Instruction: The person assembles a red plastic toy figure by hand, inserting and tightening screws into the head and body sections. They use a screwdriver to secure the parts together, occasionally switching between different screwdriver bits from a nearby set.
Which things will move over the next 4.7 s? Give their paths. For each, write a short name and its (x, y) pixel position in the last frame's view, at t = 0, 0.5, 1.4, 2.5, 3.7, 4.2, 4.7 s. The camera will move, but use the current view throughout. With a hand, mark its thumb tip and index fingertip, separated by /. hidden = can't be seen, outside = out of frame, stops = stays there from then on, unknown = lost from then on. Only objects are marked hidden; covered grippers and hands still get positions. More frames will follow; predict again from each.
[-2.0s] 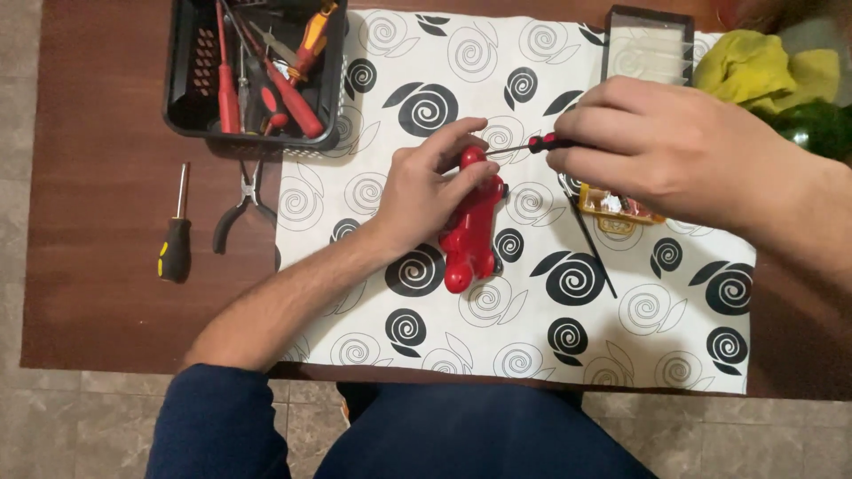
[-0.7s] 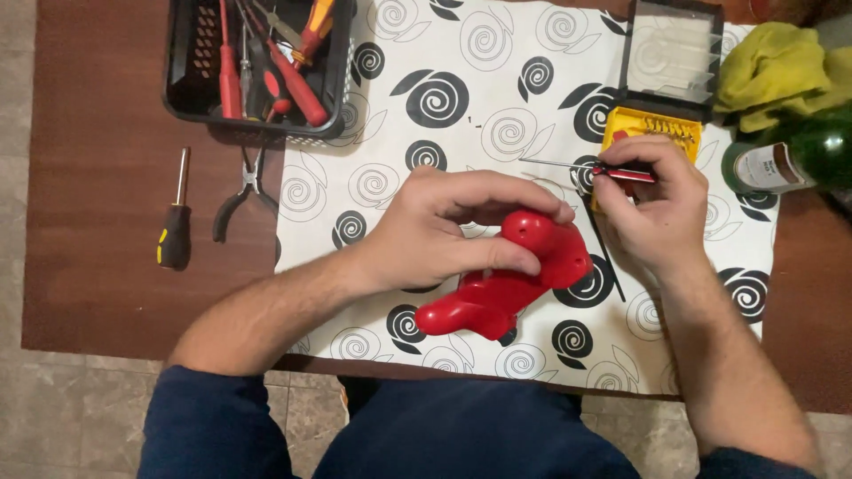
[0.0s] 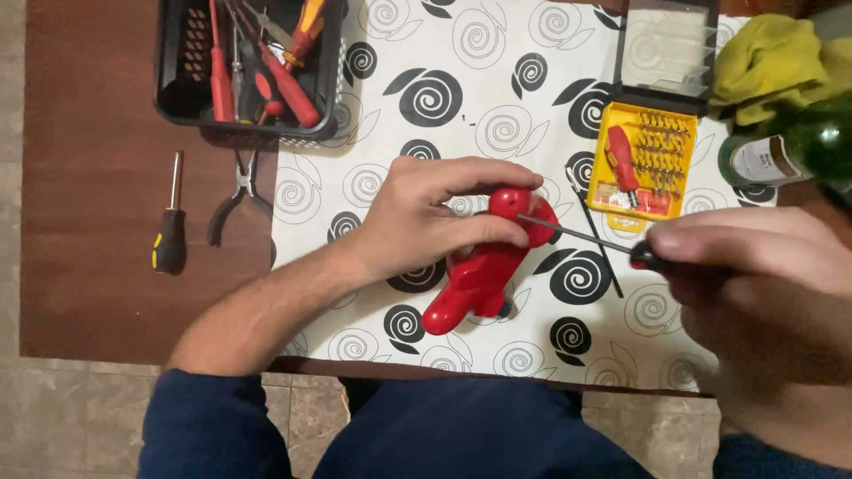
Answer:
red plastic game controller: (489, 261) (480, 224) (477, 217) (477, 225) stops
thin red and black screwdriver: (644, 255) (543, 192) (526, 142) (530, 130) (528, 148) (525, 156) (539, 154)
left hand: (523, 241)/(530, 181) (508, 189)/(504, 143) (487, 149)/(491, 142) (489, 156)/(490, 146) (487, 155)/(487, 156) (490, 161)/(491, 152) (497, 187)/(499, 137)
right hand: (673, 254)/(668, 266) (590, 225)/(555, 202) (587, 153)/(570, 135) (539, 110)/(627, 130) (568, 180)/(556, 121) (575, 176)/(545, 147) (545, 136)/(627, 165)

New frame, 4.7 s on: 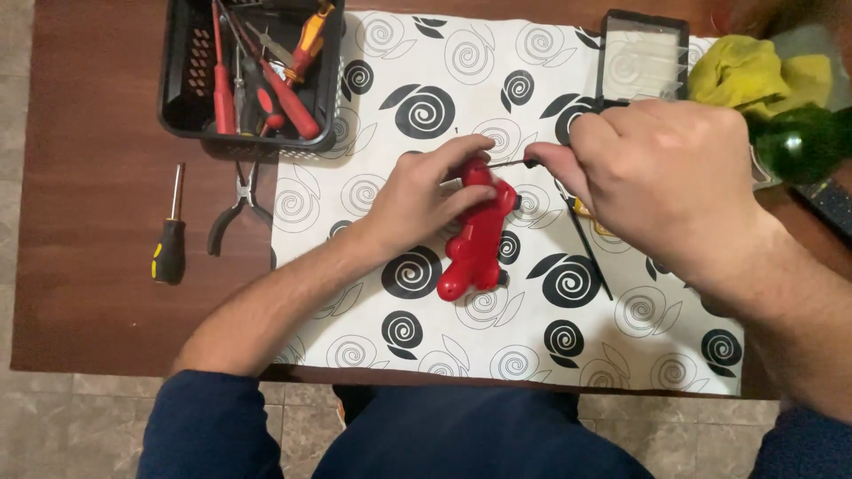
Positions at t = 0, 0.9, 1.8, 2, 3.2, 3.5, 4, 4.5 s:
red plastic game controller: (479, 232) (515, 284) (520, 288) (526, 275) (503, 262) (501, 276) stops
thin red and black screwdriver: (531, 161) (557, 190) hidden hidden (619, 194) stops
red and yellow bit driver: hidden (609, 160) (609, 160) (609, 160) (609, 160) (609, 160) (622, 165) (638, 170)
left hand: (492, 193)/(493, 146) (526, 270)/(525, 188) (537, 279)/(533, 200) (545, 256)/(549, 186) (526, 261)/(524, 224) (591, 204)/(589, 171) (584, 202)/(600, 196) (655, 189)/(680, 176)
right hand: (536, 144)/(613, 169) (557, 201)/(556, 187) (545, 314)/(515, 234) (542, 283)/(521, 229) (549, 295)/(555, 293) (562, 282)/(579, 282) (558, 279)/(571, 277) (564, 276)/(573, 276)

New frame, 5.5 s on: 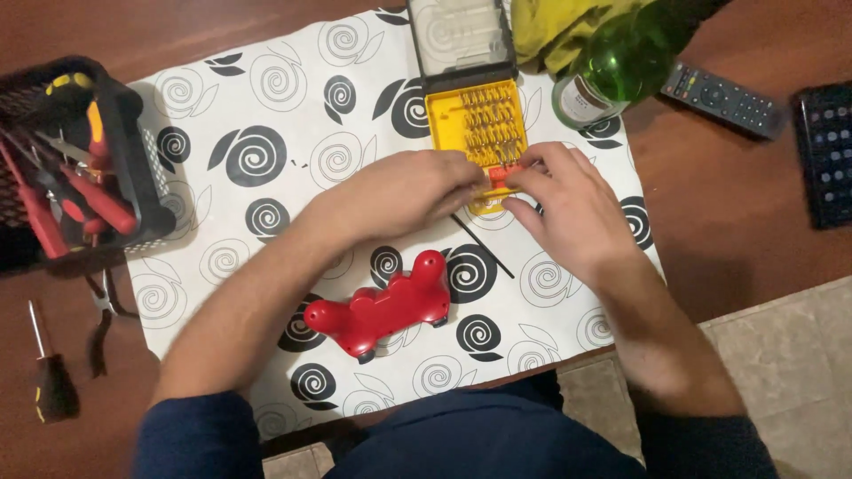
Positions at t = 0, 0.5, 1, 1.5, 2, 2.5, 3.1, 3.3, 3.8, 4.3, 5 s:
red and yellow bit driver: hidden hidden (446, 211) (447, 210) (448, 212) (450, 209) (450, 212) (450, 210) (450, 211) (449, 175) (455, 197)
yellow bit case with clear lid: (479, 138) (471, 161) stops
small metal screwdriver bit: hidden hidden hidden hidden hidden hidden hidden hidden hidden (518, 172) (520, 202)
left hand: (473, 201)/(480, 188) (460, 233)/(458, 223) (460, 230)/(462, 216) (454, 226)/(463, 213) (455, 223)/(456, 220) (455, 219)/(453, 223) (453, 223)/(466, 222) (452, 222)/(458, 227) (450, 220)/(458, 224) (508, 191)/(507, 158) (516, 205)/(525, 187)
right hand: (511, 200)/(509, 183) (507, 213)/(510, 206) (500, 218)/(504, 198) (501, 219)/(504, 197) (526, 169)/(514, 154) (519, 122)/(509, 107) (510, 120)/(498, 111) (511, 121)/(499, 110) (519, 103)/(515, 99) (518, 189)/(531, 159) (512, 214)/(525, 194)

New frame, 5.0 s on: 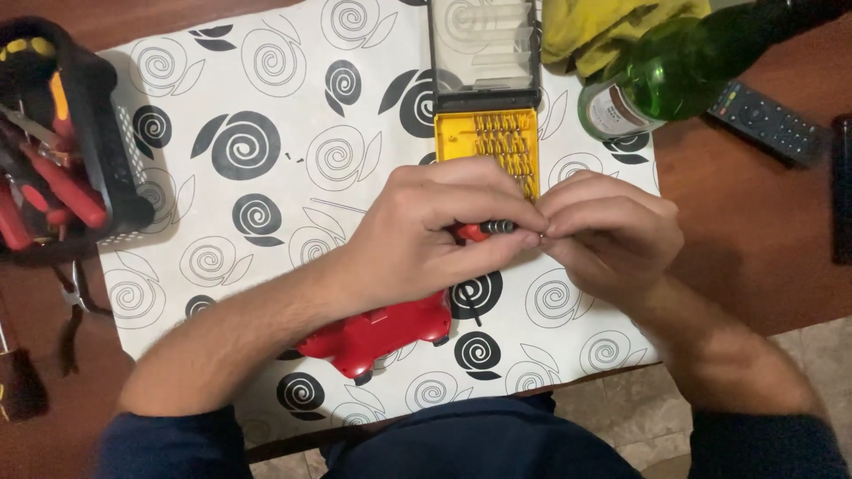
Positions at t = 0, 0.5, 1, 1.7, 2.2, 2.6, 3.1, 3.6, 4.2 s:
red and yellow bit driver: (471, 232) (471, 230) (470, 229) (465, 208) (507, 206) (506, 204) (492, 199) (481, 184) (530, 176)
small metal screwdriver bit: (542, 237) (542, 234) (542, 233) (539, 207) (533, 202) (528, 204) (529, 197) (545, 171) (524, 137)
left hand: (539, 244)/(552, 226) (536, 239)/(549, 223) (535, 237)/(547, 224) (525, 217)/(540, 197) (515, 224)/(539, 191) (515, 222)/(532, 190) (517, 219)/(524, 161) (521, 206)/(502, 184) (458, 222)/(444, 178)
right hand: (530, 246)/(546, 224) (540, 246)/(549, 225) (540, 242)/(550, 230) (533, 217)/(547, 194) (533, 194)/(548, 196) (521, 200)/(535, 200) (522, 186)/(534, 188) (526, 208)/(553, 150) (526, 197)/(526, 168)

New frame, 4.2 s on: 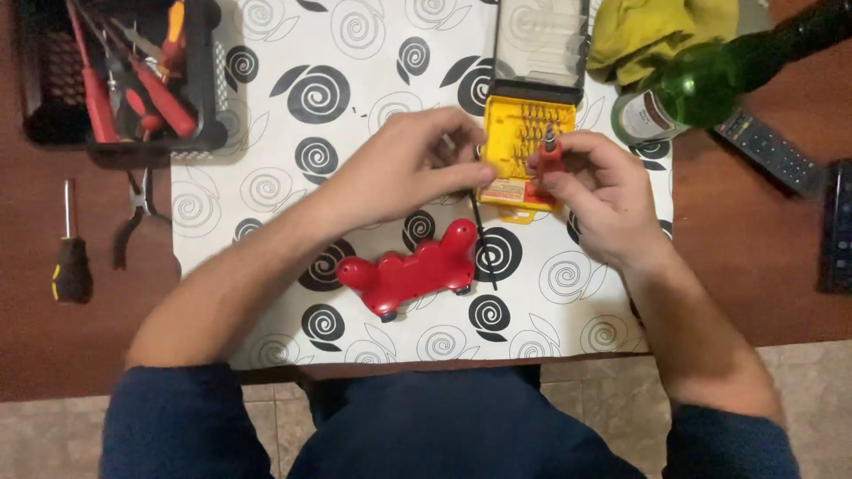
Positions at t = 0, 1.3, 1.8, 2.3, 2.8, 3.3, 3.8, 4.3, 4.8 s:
red plastic game controller: (410, 273) (410, 254) (416, 258) stops
red and yellow bit driver: (551, 162) (483, 229) (478, 220) (459, 191) (442, 192) (440, 192) (469, 170) (448, 168) (454, 167)
small metal screwdriver bit: (550, 129) (431, 204) (436, 202) hidden hidden hidden hidden hidden hidden
left hand: (492, 179)/(483, 147) (438, 225)/(438, 175) (445, 223)/(440, 181) (444, 214)/(439, 178) (440, 214)/(438, 171) (443, 217)/(444, 182) stops
right hand: (546, 180)/(548, 155) (474, 234)/(476, 210) (463, 229)/(489, 229) (488, 210)/(484, 215) (447, 196)/(452, 183) (444, 170)/(427, 166) (450, 178)/(460, 152) (438, 186)/(461, 151) (467, 166)/(459, 140)

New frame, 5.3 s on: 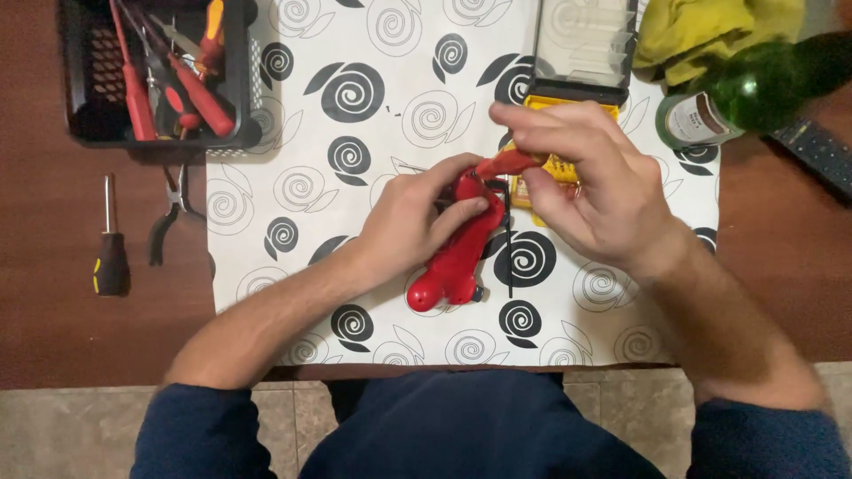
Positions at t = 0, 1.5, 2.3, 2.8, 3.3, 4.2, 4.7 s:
red and yellow bit driver: (510, 162) (500, 167) (505, 160) (505, 168) (515, 171) (532, 182) (512, 192)
right hand: (523, 165)/(520, 139) (488, 215)/(511, 164) (502, 178)/(510, 153) (488, 194)/(521, 151) (498, 195)/(550, 168) (535, 204)/(555, 188) (520, 240)/(515, 211)

